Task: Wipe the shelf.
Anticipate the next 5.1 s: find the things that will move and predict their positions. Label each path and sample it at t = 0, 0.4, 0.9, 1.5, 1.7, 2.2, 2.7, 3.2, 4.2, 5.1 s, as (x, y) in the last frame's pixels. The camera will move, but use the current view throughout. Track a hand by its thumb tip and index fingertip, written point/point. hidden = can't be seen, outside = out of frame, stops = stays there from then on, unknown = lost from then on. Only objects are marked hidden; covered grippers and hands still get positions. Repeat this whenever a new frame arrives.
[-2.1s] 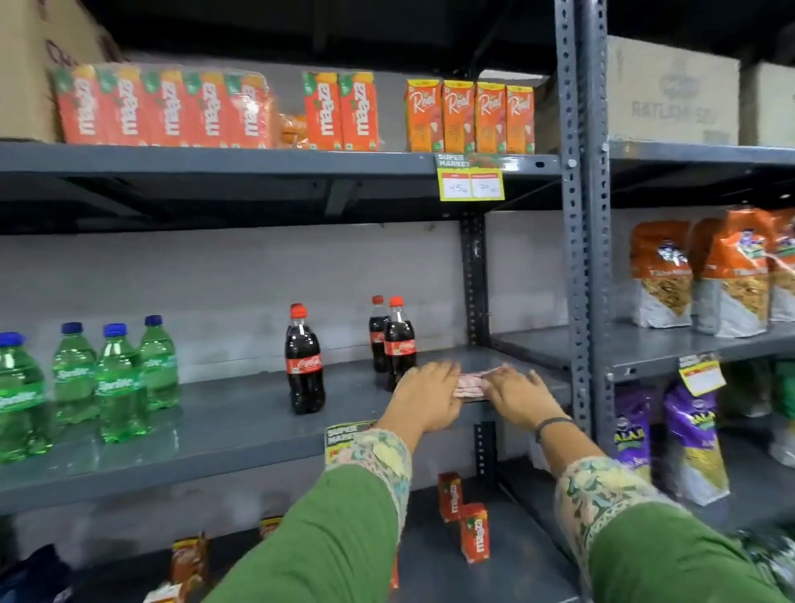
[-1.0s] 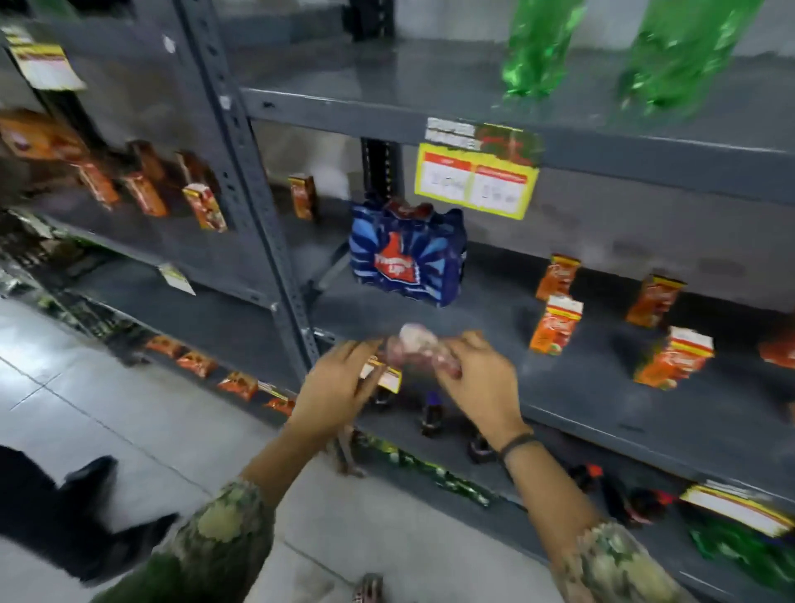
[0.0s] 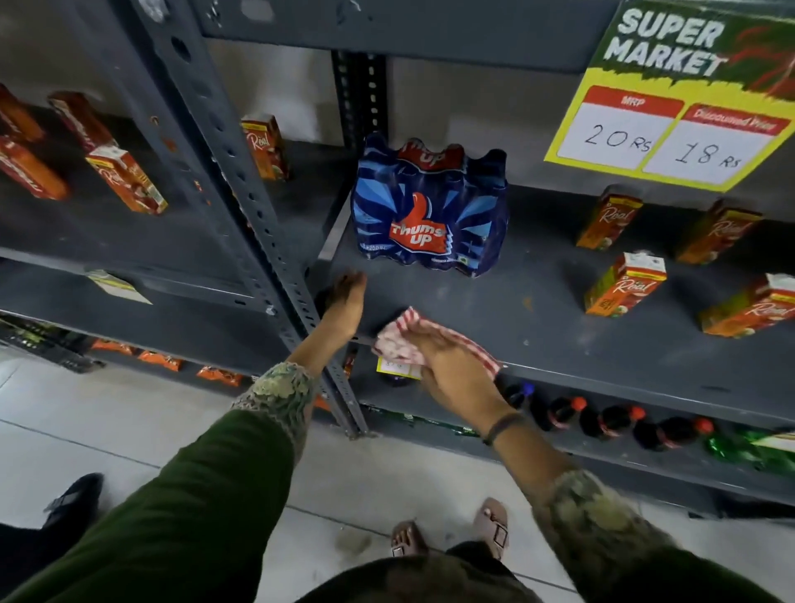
red and white checkered cloth: (425, 344) (472, 357) (525, 358) (651, 361) (647, 362) outside outside outside outside outside
left hand: (362, 274)/(359, 280) (427, 292)/(409, 264) (436, 308)/(414, 276) (431, 310)/(414, 278) (430, 310)/(414, 279) (601, 362)/(574, 325) (653, 368)/(621, 329) (652, 369)/(622, 330) outside outside
right hand: (425, 361)/(405, 321) (474, 378)/(453, 334) (551, 390)/(537, 340) (674, 397)/(647, 349) (641, 391)/(624, 345) outside outside outside outside outside

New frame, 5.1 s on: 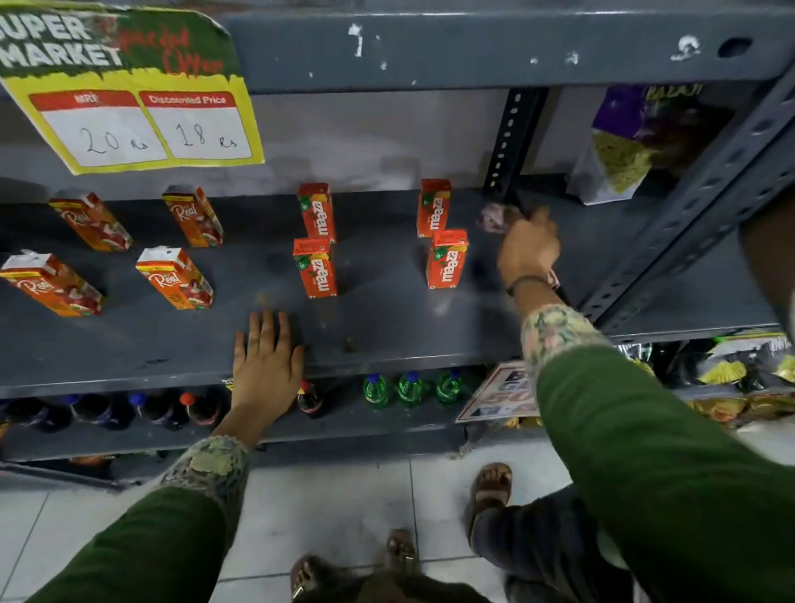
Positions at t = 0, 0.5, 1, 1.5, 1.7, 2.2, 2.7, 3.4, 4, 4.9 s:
red and white checkered cloth: (504, 223) (470, 312) (426, 329) (378, 333) (382, 234) (380, 314) (316, 335) (250, 287) (248, 272) (343, 329)
left hand: (297, 346)/(279, 314) (300, 346)/(282, 315) (297, 346)/(281, 317) (296, 346)/(279, 315) (297, 347)/(280, 315) (297, 345)/(281, 314) (274, 344)/(257, 314) (164, 346)/(144, 310) stops
right hand: (520, 237)/(518, 221) (470, 340)/(474, 318) (432, 357)/(427, 325) (391, 362)/(383, 324) (386, 260)/(382, 229) (382, 338)/(371, 307) (322, 362)/(310, 329) (253, 303)/(264, 282) (252, 283)/(256, 259) (333, 357)/(349, 318)

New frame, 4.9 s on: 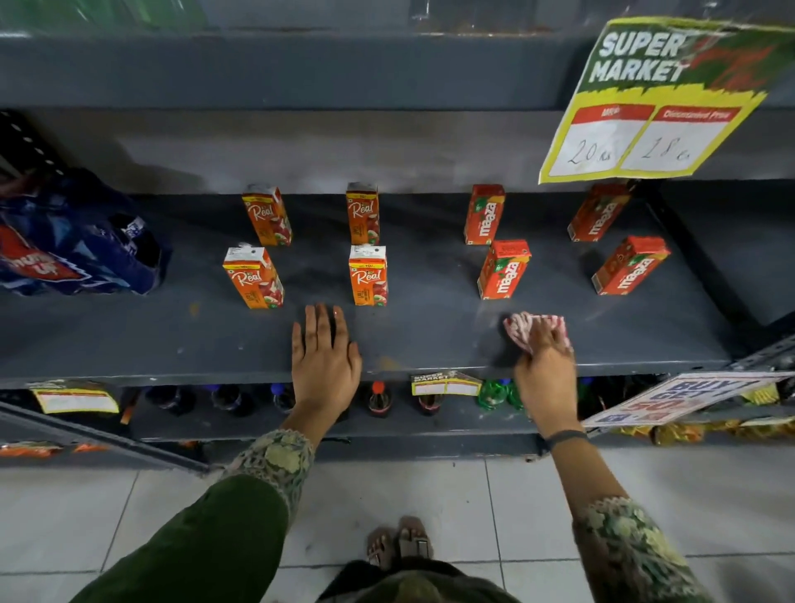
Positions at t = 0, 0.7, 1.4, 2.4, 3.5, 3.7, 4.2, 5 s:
red and white checkered cloth: (535, 332) (361, 348) (314, 259) (323, 357) (213, 279) (183, 319) (223, 352) (114, 313)
left hand: (349, 345)/(331, 310) (154, 340)/(125, 312) (135, 343)/(118, 315) (144, 344)/(122, 312) (54, 335)/(50, 298) (50, 335)/(51, 299) outside (3, 380)/(10, 345)
right hand: (529, 359)/(539, 322) (348, 363)/(363, 311) (310, 277)/(315, 250) (297, 366)/(315, 317) (190, 287)/(201, 247) (161, 329)/(172, 282) (199, 359)/(222, 309) (117, 327)/(78, 295)

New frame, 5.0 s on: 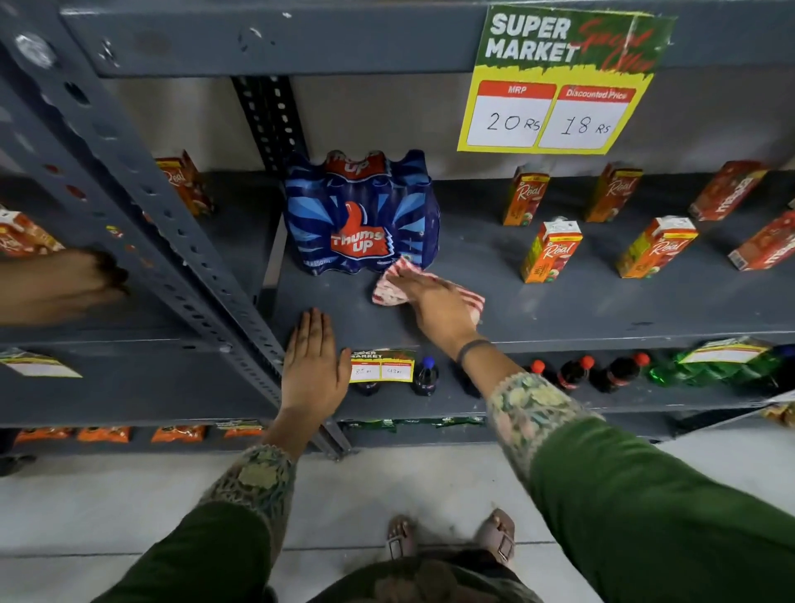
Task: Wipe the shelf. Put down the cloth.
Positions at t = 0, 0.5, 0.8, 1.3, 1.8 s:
red and white checkered cloth: (422, 287) (449, 315) (452, 336) (787, 330) outside
left hand: (345, 349)/(320, 319) (346, 347)/(326, 317) (410, 344)/(397, 317) (727, 343)/(718, 321) outside
right hand: (424, 300)/(389, 271) (476, 332)/(452, 298) (454, 329)/(439, 303) outside outside

